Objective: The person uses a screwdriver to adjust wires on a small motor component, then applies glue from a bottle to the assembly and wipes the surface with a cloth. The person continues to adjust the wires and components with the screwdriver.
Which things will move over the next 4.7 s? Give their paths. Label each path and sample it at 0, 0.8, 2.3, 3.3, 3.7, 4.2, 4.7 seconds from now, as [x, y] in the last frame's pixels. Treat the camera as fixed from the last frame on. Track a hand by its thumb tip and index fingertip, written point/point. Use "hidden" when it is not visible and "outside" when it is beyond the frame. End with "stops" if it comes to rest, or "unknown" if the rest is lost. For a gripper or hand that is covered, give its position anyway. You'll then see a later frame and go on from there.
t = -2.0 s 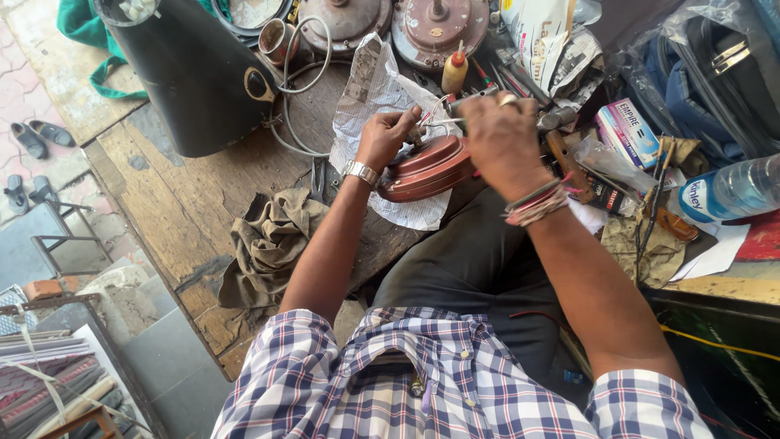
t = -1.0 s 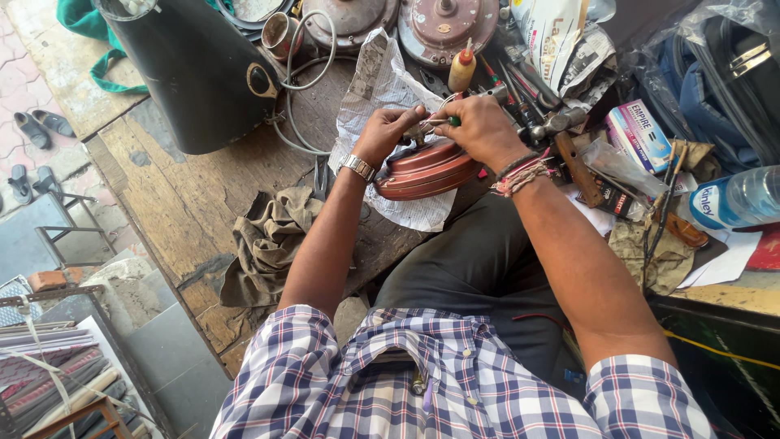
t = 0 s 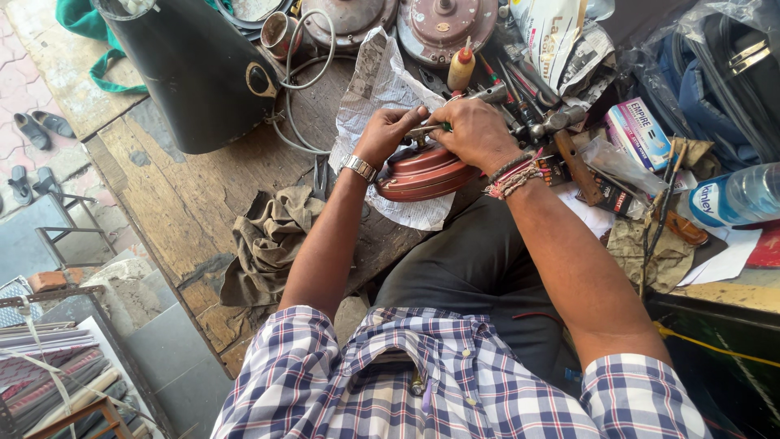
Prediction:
right hand: [430, 137]/[431, 123] [426, 135]/[432, 126] [446, 123]/[453, 105] [422, 131]/[427, 98] [424, 130]/[424, 103] [421, 132]/[419, 101] [428, 129]/[429, 102]

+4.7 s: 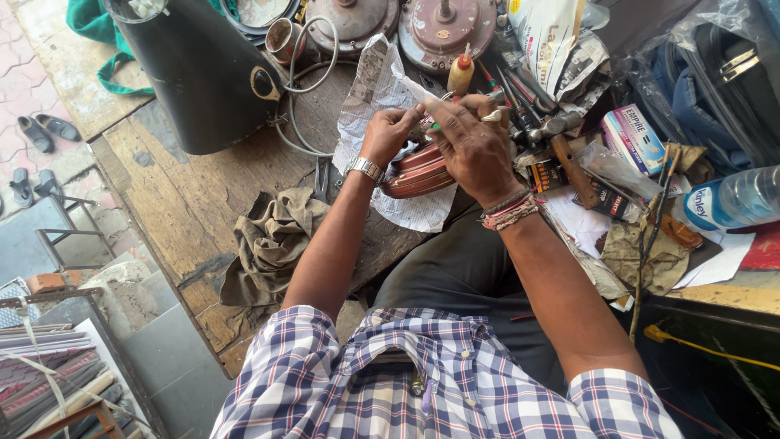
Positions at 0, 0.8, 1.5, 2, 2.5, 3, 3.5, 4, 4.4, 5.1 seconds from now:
small green-handled screwdriver: [435, 127] [432, 133] [437, 130] [437, 132] [439, 129] [437, 129] [457, 129] [489, 107] [468, 121] [452, 137]
right hand: [428, 132]/[429, 106] [423, 137]/[418, 105] [428, 135]/[432, 98] [427, 135]/[426, 97] [430, 133]/[431, 94] [423, 130]/[432, 117] [440, 121]/[451, 96] [468, 112]/[469, 103] [446, 135]/[441, 125] [436, 138]/[433, 129]

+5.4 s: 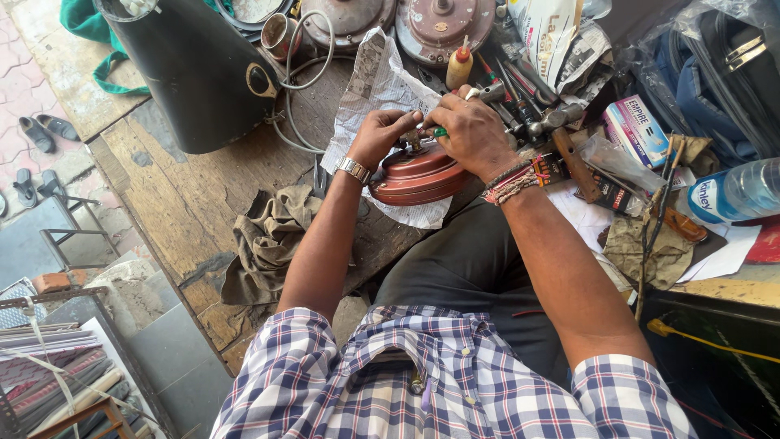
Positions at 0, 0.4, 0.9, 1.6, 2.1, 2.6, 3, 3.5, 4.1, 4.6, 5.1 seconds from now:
small green-handled screwdriver: [439, 132] [438, 131] [435, 129] [432, 132] [432, 129] [493, 114] [460, 129] [456, 129] [434, 134] [434, 135] [474, 112]
left hand: [418, 114]/[422, 127] [417, 115]/[422, 127] [416, 111]/[424, 122] [416, 111]/[423, 126] [418, 111]/[426, 121] [423, 108]/[411, 131] [418, 105]/[406, 129] [418, 105]/[408, 129] [424, 107]/[409, 131] [424, 106]/[412, 128] [428, 115]/[423, 132]
right hand: [436, 135]/[431, 124] [438, 136]/[433, 124] [436, 133]/[431, 123] [436, 132]/[430, 122] [435, 128]/[432, 119] [474, 108]/[483, 104] [452, 128]/[458, 121] [445, 126]/[453, 119] [439, 137]/[437, 125] [435, 140]/[438, 109] [458, 122]/[461, 107]

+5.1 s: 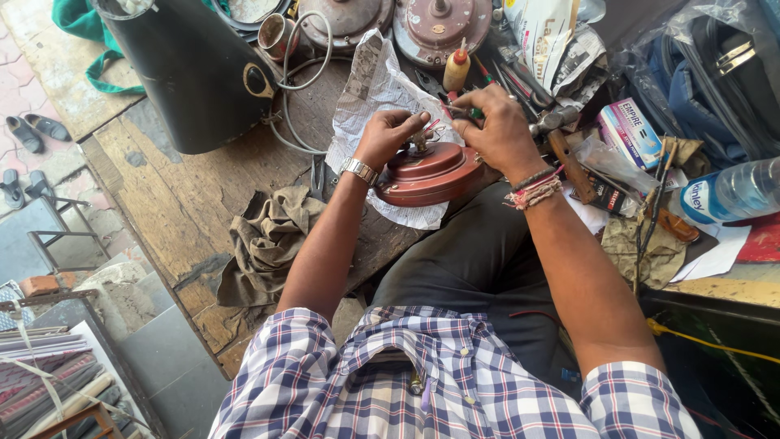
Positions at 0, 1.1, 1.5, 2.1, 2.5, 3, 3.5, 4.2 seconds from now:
small green-handled screwdriver: [470, 113] [433, 143] [436, 140] [454, 131] [445, 129] stops
right hand: [455, 124]/[458, 109] [429, 144]/[428, 136] [433, 144]/[427, 137] [438, 140]/[437, 127] [434, 137]/[436, 128] stops

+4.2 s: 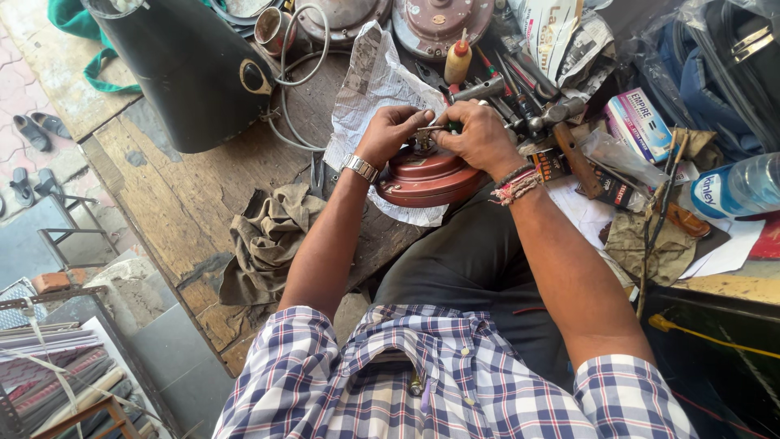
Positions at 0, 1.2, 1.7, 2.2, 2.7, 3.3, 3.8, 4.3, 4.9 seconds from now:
small green-handled screwdriver: [448, 127] [493, 120] [477, 116] [449, 123] [446, 129] [459, 122] [459, 140] [456, 140] [453, 136]
left hand: [429, 115]/[430, 125] [425, 107]/[430, 94] [417, 112]/[434, 104] [422, 115]/[437, 115] stops
right hand: [434, 137]/[440, 125] [477, 106]/[480, 108] [460, 110]/[468, 98] [433, 133]/[443, 120] [432, 139]/[442, 126] [444, 132]/[452, 112] [457, 142]/[457, 129] [455, 141]/[453, 131] [446, 141]/[460, 124]

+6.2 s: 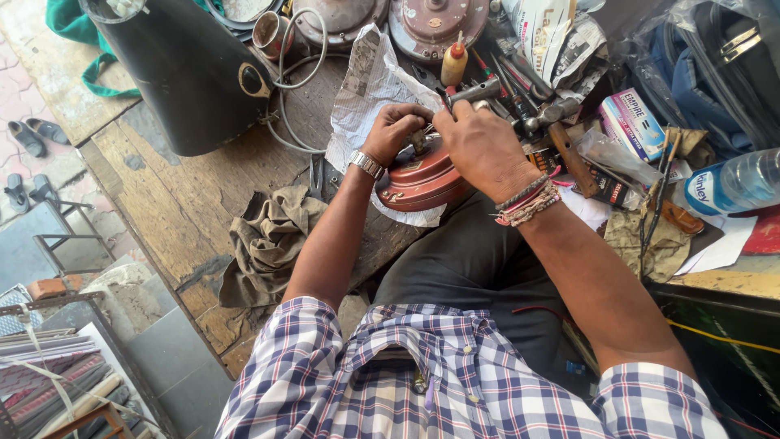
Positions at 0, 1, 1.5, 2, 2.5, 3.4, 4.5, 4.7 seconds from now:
small green-handled screwdriver: [440, 134] [441, 139] [440, 140] [438, 138] [437, 138] [448, 146] [454, 143] [453, 143]
right hand: [448, 133]/[447, 124] [443, 142]/[452, 135] [442, 147]/[448, 142] [440, 142]/[448, 140] [449, 149]/[452, 149] [441, 152]/[450, 135] stops

